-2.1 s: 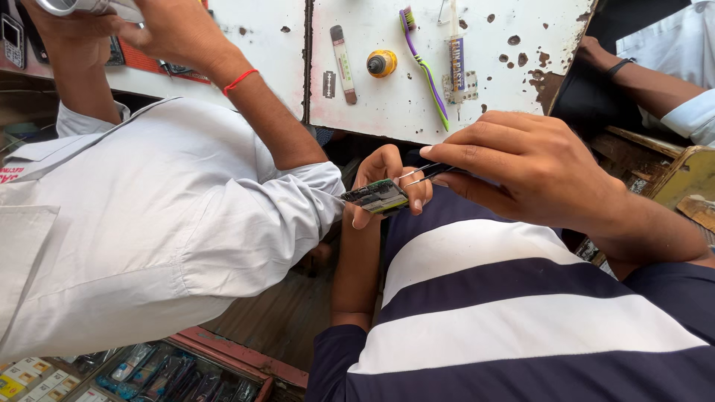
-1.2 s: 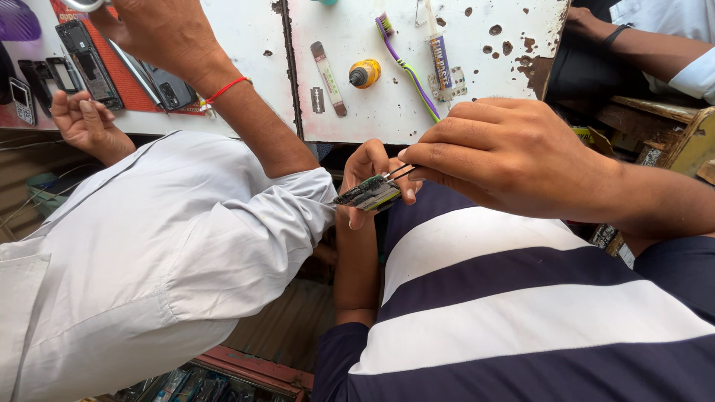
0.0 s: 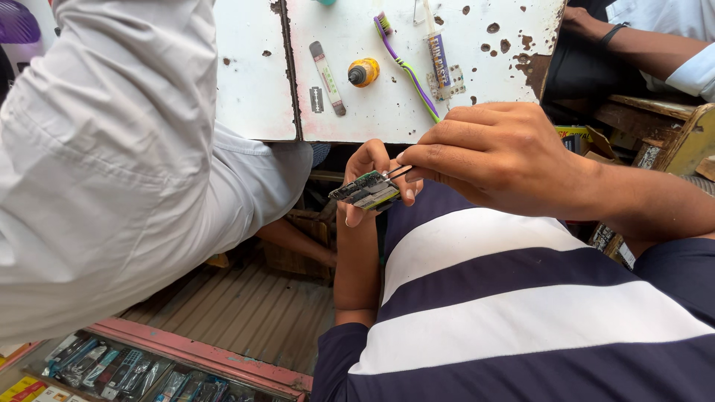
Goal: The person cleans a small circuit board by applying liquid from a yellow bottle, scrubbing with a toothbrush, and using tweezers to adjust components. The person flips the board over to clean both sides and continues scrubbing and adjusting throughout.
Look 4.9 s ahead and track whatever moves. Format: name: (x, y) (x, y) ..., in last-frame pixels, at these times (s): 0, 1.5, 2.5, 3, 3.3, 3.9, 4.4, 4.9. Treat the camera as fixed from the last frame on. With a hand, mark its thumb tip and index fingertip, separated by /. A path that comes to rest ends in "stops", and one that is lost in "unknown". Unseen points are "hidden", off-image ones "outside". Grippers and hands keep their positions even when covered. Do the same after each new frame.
small blue phone circuit board: (366, 191) (433, 104) (419, 111) (421, 98) (415, 91) (423, 91) stops
black tweezers: (408, 169) (349, 43) stops
yellow bottle with black nozzle: (362, 73) (362, 73) outside (490, 31) (466, 36) (465, 20) (463, 23) (465, 27)
left hand: (345, 220)/(376, 174) (450, 119)/(421, 88) (427, 125)/(396, 100) (435, 114)/(394, 91) (430, 109)/(385, 85) (437, 110)/(393, 84) stops
right hand: (419, 179)/(408, 156) (534, 82)/(532, 71) outside (515, 49)/outside (486, 49)/outside (478, 39)/outside (478, 40)/outside (478, 38)/outside

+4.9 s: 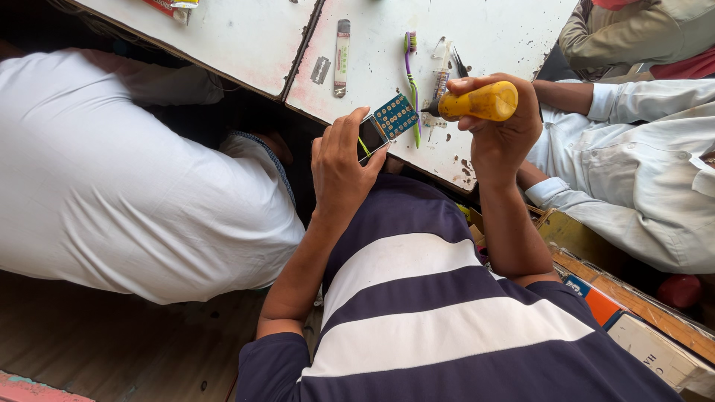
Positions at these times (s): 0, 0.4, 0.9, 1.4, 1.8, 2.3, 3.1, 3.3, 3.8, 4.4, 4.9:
yellow bottle with black nozzle: (476, 103) (481, 107) (481, 109) (482, 106) (480, 99) (482, 107) (481, 103) (483, 106) (525, 77) (529, 65) (540, 49)
right hand: (463, 113)/(484, 82) (469, 118)/(490, 86) (470, 126)/(492, 88) (468, 120)/(491, 86) (464, 113)/(489, 76) (467, 124)/(491, 86) (467, 118)/(490, 83) (467, 121)/(492, 83) (537, 89)/(557, 53) (530, 80)/(536, 75) (519, 57)/(544, 39)

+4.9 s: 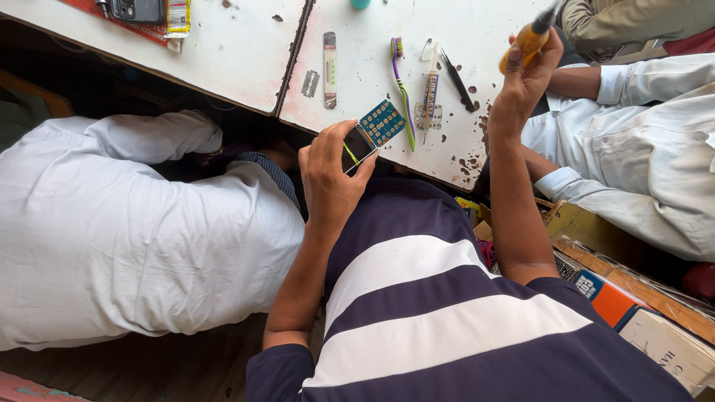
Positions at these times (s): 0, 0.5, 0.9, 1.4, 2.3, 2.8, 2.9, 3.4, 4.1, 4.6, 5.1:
yellow bottle with black nozzle: (530, 42) (507, 47) (497, 43) stops
right hand: (512, 49)/(538, 28) (484, 52)/(525, 33) (510, 85)/(544, 75) (447, 139)/(450, 118) (433, 155)/(423, 121) (423, 156)/(410, 121) (444, 147)/(430, 108) (417, 166)/(418, 117) (412, 162)/(408, 115) (404, 173)/(394, 123) (424, 162)/(416, 124)

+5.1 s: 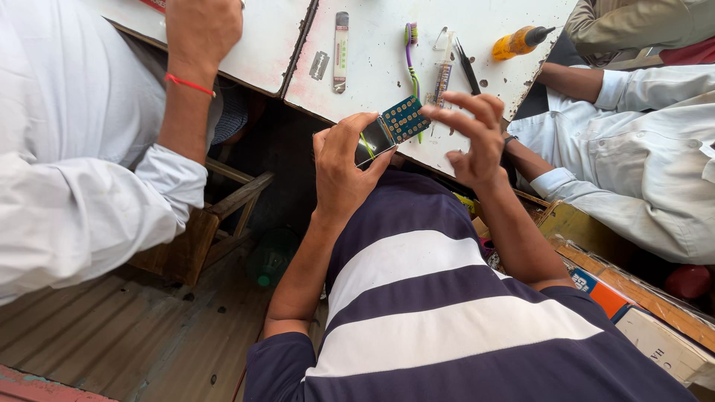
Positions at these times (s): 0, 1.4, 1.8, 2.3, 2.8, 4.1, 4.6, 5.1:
small blue phone circuit board: (391, 130) (316, 158) (308, 152) (311, 139) (313, 137) (319, 132) (321, 135) (325, 136)
purple and green toothbrush: (414, 78) (414, 78) (396, 61) (365, 135) (368, 140) (344, 157) (356, 154) (360, 131)
left hand: (394, 149)/(374, 116) (322, 173)/(296, 144) (314, 168)/(290, 137) (319, 155)/(294, 124) (319, 154)/(295, 123) (327, 152)/(301, 122) (326, 153)/(303, 124) (330, 155)/(308, 125)
right hand: (443, 155)/(436, 115) (372, 178)/(366, 169) (405, 84)/(407, 55) (404, 151)/(387, 136) (403, 155)/(387, 141) (380, 168)/(364, 150) (394, 167)/(380, 151) (398, 151)/(387, 132)

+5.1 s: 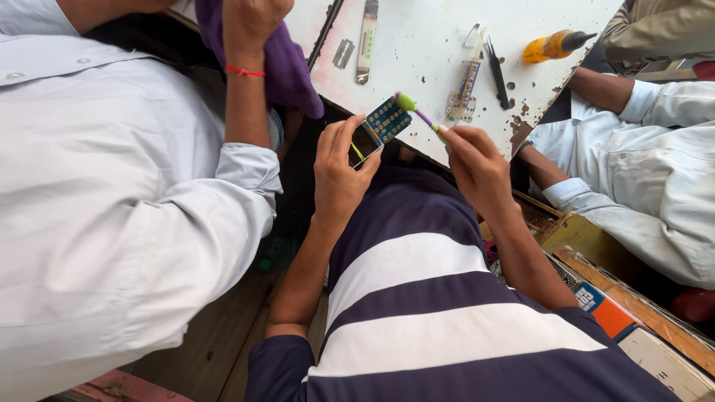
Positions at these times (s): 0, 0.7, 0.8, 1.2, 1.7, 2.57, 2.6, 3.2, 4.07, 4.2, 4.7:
small blue phone circuit board: (377, 130) (385, 131) (396, 133) (391, 146) (396, 143) (419, 149) stops
yellow bottle with black nozzle: (554, 46) (554, 46) (554, 46) (554, 46) (568, 55) (557, 108) (556, 108) (544, 111) (541, 114) (542, 114) (591, 91)
purple and green toothbrush: (436, 128) (469, 84) (470, 85) (482, 88) stops
left hand: (378, 150)/(362, 117) (389, 154)/(371, 123) (395, 159)/(394, 130) (369, 153)/(411, 144) (370, 143)/(419, 140) (393, 146)/(437, 147) stops
right hand: (449, 151)/(441, 131) (474, 111)/(477, 87) (475, 110)/(481, 87) (515, 72)/(585, 45) (534, 69)/(576, 42) (536, 132)/(578, 83) (534, 132)/(575, 84) (518, 129)/(561, 84) (516, 132)/(556, 89) (516, 132)/(556, 88) (591, 112)/(615, 69)

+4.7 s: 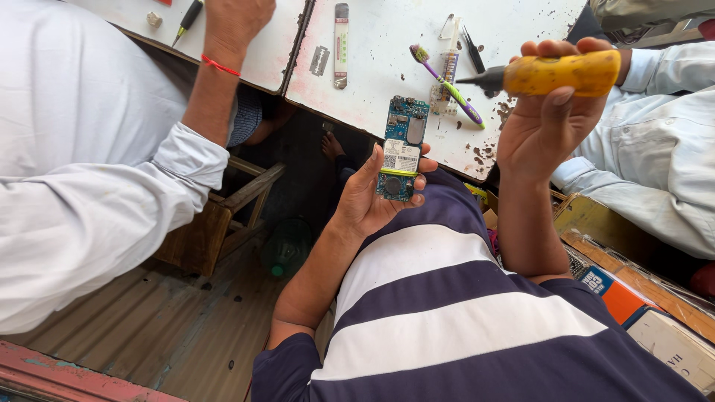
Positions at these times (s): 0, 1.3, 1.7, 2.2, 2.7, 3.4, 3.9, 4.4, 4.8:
small blue phone circuit board: (402, 148) (399, 146) (399, 148) (387, 148) (384, 154) (376, 174) (377, 189) (396, 206) (394, 207)
yellow bottle with black nozzle: (552, 76) (553, 27) (551, 24) stops
purple and green toothbrush: (447, 85) (447, 85) (447, 85) (447, 85) (458, 80) (406, 133) (441, 116) (413, 126) (409, 128)
left hand: (375, 147)/(422, 145) (374, 145)/(419, 143) (376, 147)/(420, 144) (361, 135)/(409, 148) (355, 144)/(408, 150) (353, 171)/(397, 173) (355, 181)/(399, 193) (377, 195)/(416, 219) (379, 195)/(416, 220)
right hand: (564, 96)/(588, 49) (529, 44)/(561, 13) (524, 30)/(556, 21) (499, 81)/(522, 63) (474, 103)/(476, 84) (445, 135)/(440, 125) (479, 110)/(478, 105) (476, 119)/(457, 116) (464, 125)/(456, 123)

